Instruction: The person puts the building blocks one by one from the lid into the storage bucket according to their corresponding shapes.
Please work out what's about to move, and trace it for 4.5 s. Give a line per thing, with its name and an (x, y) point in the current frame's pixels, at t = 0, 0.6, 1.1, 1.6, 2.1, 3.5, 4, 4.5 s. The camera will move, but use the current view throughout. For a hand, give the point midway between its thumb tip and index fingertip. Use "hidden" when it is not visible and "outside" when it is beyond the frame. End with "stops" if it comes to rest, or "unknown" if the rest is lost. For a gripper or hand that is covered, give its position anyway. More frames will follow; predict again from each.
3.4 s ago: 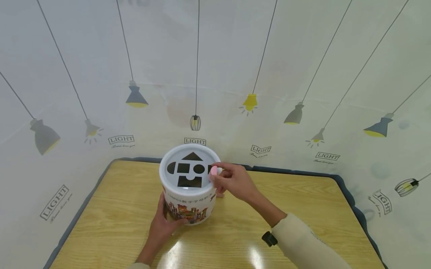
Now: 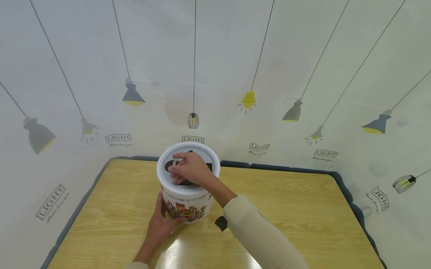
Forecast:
right hand: (172, 162) (173, 161) (182, 161) (191, 161) (200, 158) (224, 158) (223, 169) (221, 177)

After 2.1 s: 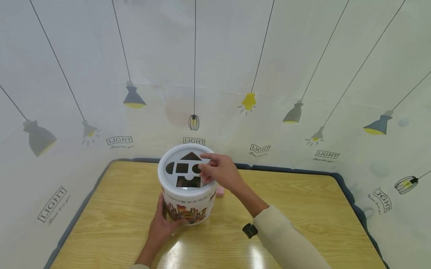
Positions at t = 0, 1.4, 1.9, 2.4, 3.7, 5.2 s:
pink cube block: (220, 191) (220, 191) (220, 191) (220, 191) (220, 189) (226, 178)
right hand: (200, 160) (224, 160) (224, 170) (222, 178) (219, 186) (223, 176)

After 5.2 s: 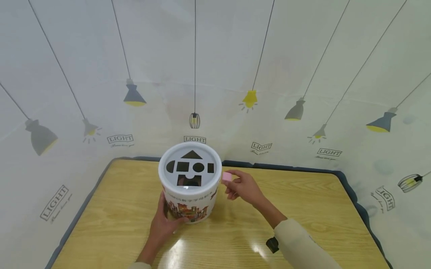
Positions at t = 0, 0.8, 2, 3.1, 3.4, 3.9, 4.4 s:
pink cube block: (227, 177) (228, 175) (221, 172) (202, 167) (199, 165) (193, 163) (189, 164)
right hand: (224, 175) (224, 174) (218, 170) (199, 167) (197, 164) (191, 163) (188, 164)

